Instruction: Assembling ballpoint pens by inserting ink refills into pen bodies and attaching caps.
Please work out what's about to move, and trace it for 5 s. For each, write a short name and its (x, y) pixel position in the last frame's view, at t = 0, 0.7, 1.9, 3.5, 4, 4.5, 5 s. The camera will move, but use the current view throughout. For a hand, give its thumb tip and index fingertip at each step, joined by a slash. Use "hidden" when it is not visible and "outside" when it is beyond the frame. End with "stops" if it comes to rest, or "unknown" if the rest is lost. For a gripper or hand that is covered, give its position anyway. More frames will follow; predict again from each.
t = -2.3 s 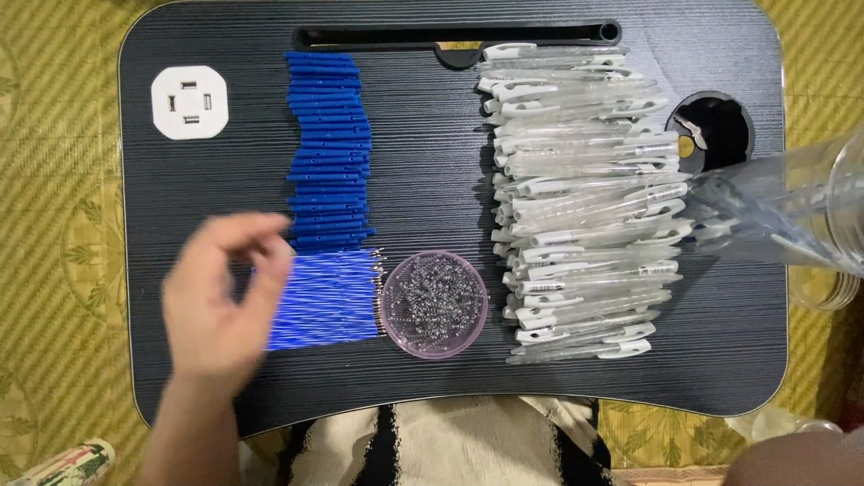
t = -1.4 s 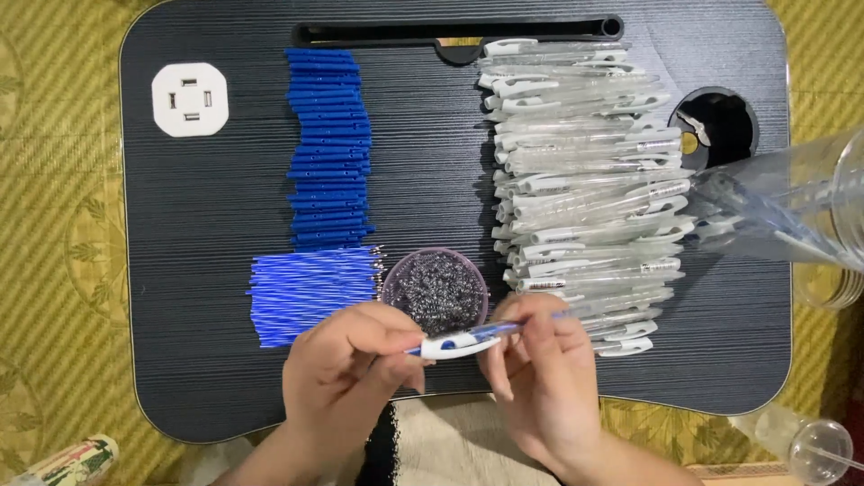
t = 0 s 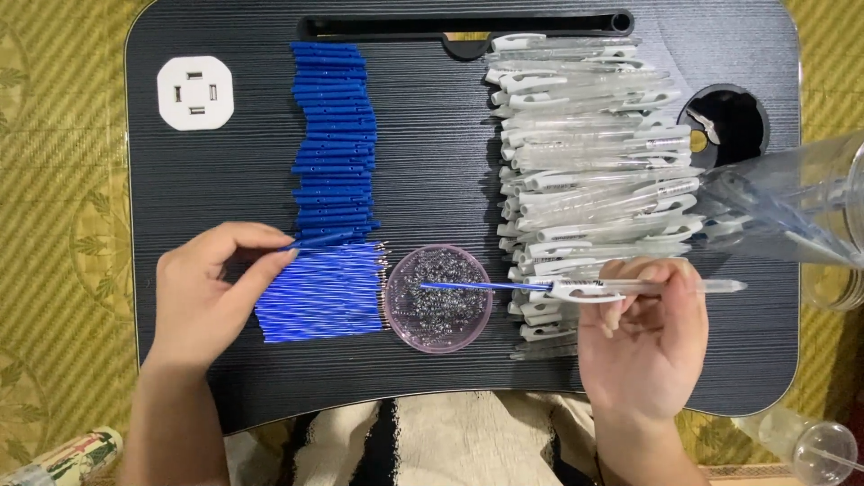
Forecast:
clear pen barrel with white clip: (645, 288) (646, 287) (632, 316) hidden hidden hidden hidden
dark blue pen plunger: (321, 242) (333, 170) hidden hidden hidden hidden hidden
blue ink refill: (493, 286) (493, 288) (322, 274) hidden hidden hidden hidden
clear pen barrel with white clip: hidden hidden hidden hidden hidden (603, 322) (555, 308)
dark blue pen plunger: hidden hidden hidden hidden hidden (521, 358) (470, 318)
left hand: (287, 253)/(287, 242) (297, 189)/(286, 164) (299, 283)/(302, 284) (295, 268)/(299, 256) (260, 260)/(261, 244) (465, 385)/(476, 351) (433, 330)/(436, 312)
right hand: (672, 276)/(645, 292) (669, 274)/(643, 290) (659, 310)/(606, 318) unknown

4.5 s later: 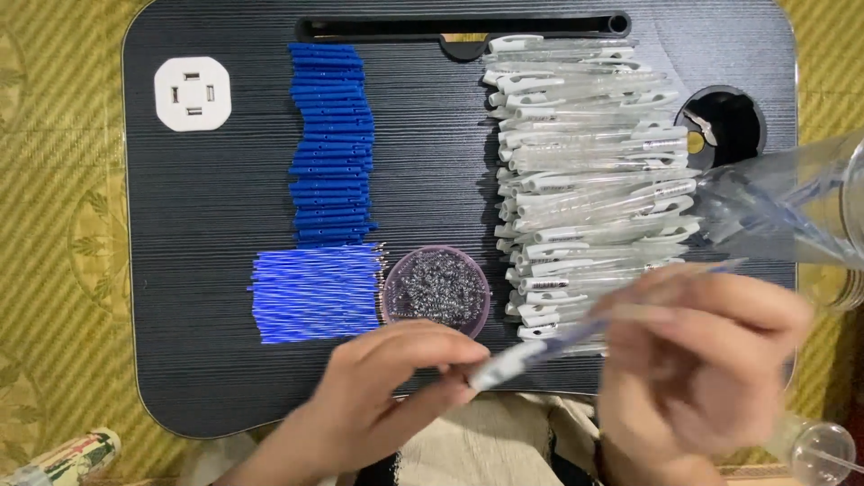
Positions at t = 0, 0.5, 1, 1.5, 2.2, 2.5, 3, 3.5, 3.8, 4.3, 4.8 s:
clear pen barrel with white clip: (601, 324) (554, 310) (557, 340) (543, 327) (532, 337) (538, 334) (565, 343) (698, 309) (679, 297) (676, 298) (585, 329)
dark blue pen plunger: (520, 359) (469, 319) (469, 327) (460, 323) (442, 328) (454, 335) (474, 345) (325, 305) (289, 232) (335, 203) hidden
blue ink refill: hidden (583, 305) (577, 344) (570, 329) (557, 340) (561, 331) (594, 342) (522, 290) (516, 290) (515, 291) (439, 322)
left hand: (464, 386)/(475, 352) (432, 331)/(435, 313) (420, 311)/(428, 317) (403, 313)/(418, 318) (374, 310)/(394, 330) (406, 335)/(429, 327) (427, 335)/(436, 349) (278, 294)/(304, 335) (250, 244)/(258, 253) (295, 220)/(293, 205) (364, 328)/(388, 322)
right hand: (657, 306)/(664, 313) (589, 307)/(587, 297) (588, 354)/(580, 346) (584, 338)/(570, 324) (575, 345)/(563, 339) (574, 343)/(564, 330) (522, 355)/(516, 340) (674, 300)/(660, 299) (658, 289)/(649, 287) (650, 290)/(643, 290) (534, 328)/(530, 323)

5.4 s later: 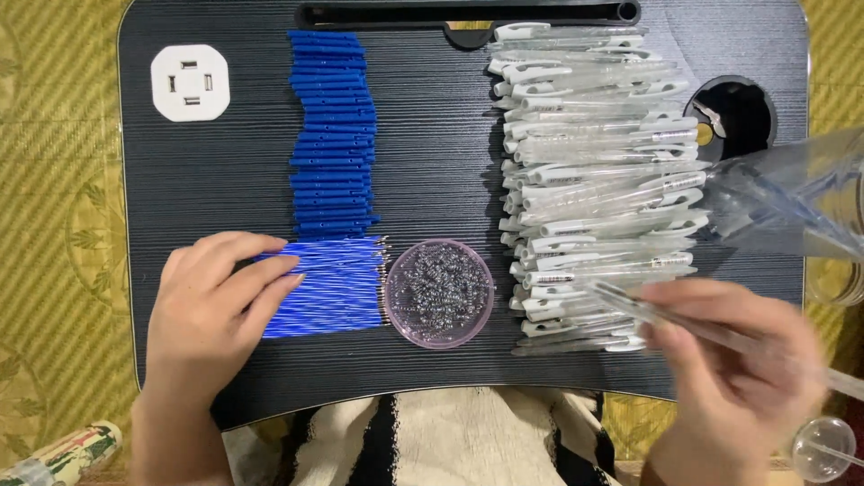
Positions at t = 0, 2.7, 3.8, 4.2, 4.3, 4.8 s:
clear pen barrel with white clip: hidden (839, 334) (611, 335) (650, 296) (650, 296) (523, 323)
dark blue pen plunger: hidden (789, 320) (403, 288) (326, 281) (312, 281) (319, 317)
blue ink refill: hidden (862, 339) (514, 318) (444, 288) (437, 285) (393, 304)
left hand: (290, 273)/(293, 263) (417, 337)/(425, 299) (346, 265)/(371, 281) (263, 264)/(282, 280) (252, 268)/(271, 280) (264, 319)/(268, 322)
right hand: (659, 316)/(666, 319) (765, 390)/(752, 356) (688, 348)/(658, 340) (747, 288)/(705, 294) (726, 287)/(695, 299) (567, 341)/(544, 325)

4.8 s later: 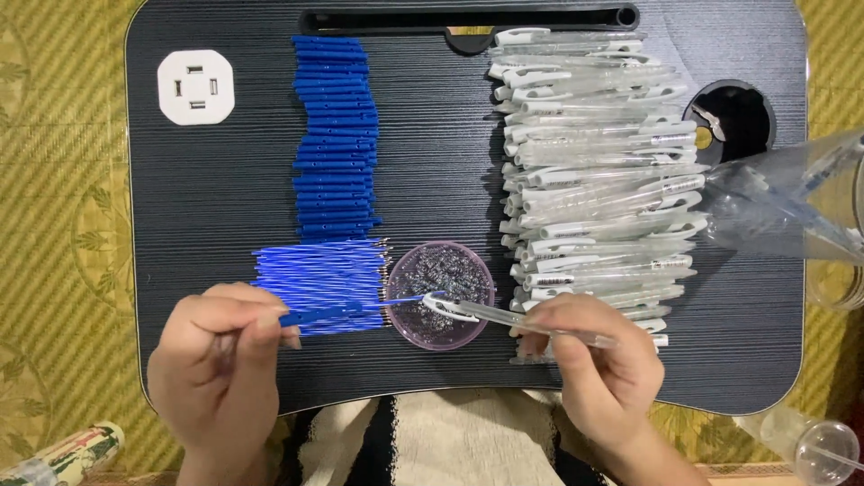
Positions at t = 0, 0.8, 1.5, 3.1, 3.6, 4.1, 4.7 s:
clear pen barrel with white clip: (520, 321) (455, 346) (432, 381) hidden hidden hidden hidden
dark blue pen plunger: (317, 315) (214, 315) (332, 180) hidden hidden hidden hidden
blue ink refill: (391, 302) (333, 318) (325, 244) hidden hidden hidden hidden
clear pen barrel with white clip: hidden hidden hidden hidden hidden (482, 452) (537, 370)
left hand: (263, 316)/(267, 319) (157, 309)/(158, 319) (296, 181)/(296, 181) (186, 173)/(214, 153) (132, 187)/(131, 169) (471, 469)/(480, 436) (432, 415)/(429, 387)
right hand: (563, 339)/(541, 323) (431, 328)/(407, 313) (420, 388)/(446, 371) unknown

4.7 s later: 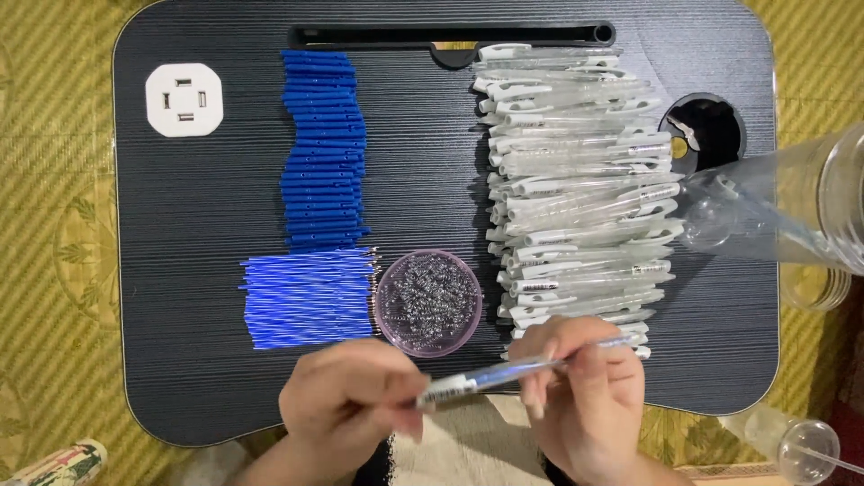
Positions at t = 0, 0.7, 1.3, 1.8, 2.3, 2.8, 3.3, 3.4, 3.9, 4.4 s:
clear pen barrel with white clip: (524, 369) (625, 310) (543, 405) (479, 365) (486, 366) (492, 363) (450, 439) (451, 444) (618, 381) (594, 344)
dark blue pen plunger: (452, 386) (267, 309) (306, 328) (238, 295) (323, 178) (333, 132) hidden hidden hidden hidden
blue ink refill: (547, 362) (399, 302) (413, 317) (454, 355) (471, 363) (473, 362) (402, 369) (413, 361) (315, 281) (318, 275)
left hand: (422, 416)/(418, 388) (207, 293)/(227, 306) (249, 325)/(260, 327) (197, 316)/(212, 333) (296, 181)/(289, 180) (303, 138)/(298, 130) (383, 396)/(366, 355) (386, 395)/(392, 362) (260, 301)/(280, 279) (266, 291)/(281, 276)
right hand: (583, 356)/(549, 366) (697, 296)/(652, 315) (574, 429)/(512, 418) (495, 330)/(456, 362) (510, 328)/(469, 356) (511, 328)/(470, 354) (448, 425)/(411, 410) (434, 437)/(400, 416) (639, 380)/(627, 378) (610, 349)/(617, 341)

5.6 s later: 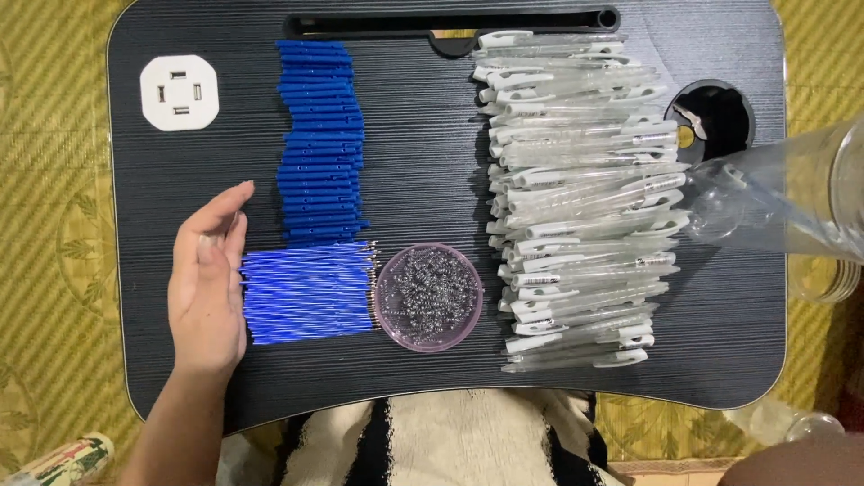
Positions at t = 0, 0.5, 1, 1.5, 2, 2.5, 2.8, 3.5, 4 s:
clear pen barrel with white clip: hidden hidden (614, 398) (528, 327) (617, 296) (549, 387) (445, 400) (327, 368) (368, 401)
dark blue pen plunger: hidden hidden (486, 401) (452, 324) (299, 276) (259, 297) (299, 346) (322, 171) (324, 123)
blue ink refill: hidden hidden (634, 398) (548, 328) (426, 292) (382, 293) (367, 328) (276, 327) (318, 275)
left hand: (204, 243)/(234, 195) (148, 250)/(185, 200) (406, 374)/(428, 344) (411, 319)/(419, 318) (249, 260)/(269, 275) (198, 289)/(213, 297) (229, 354)/(235, 355) (283, 178)/(285, 175) (289, 121)/(285, 120)

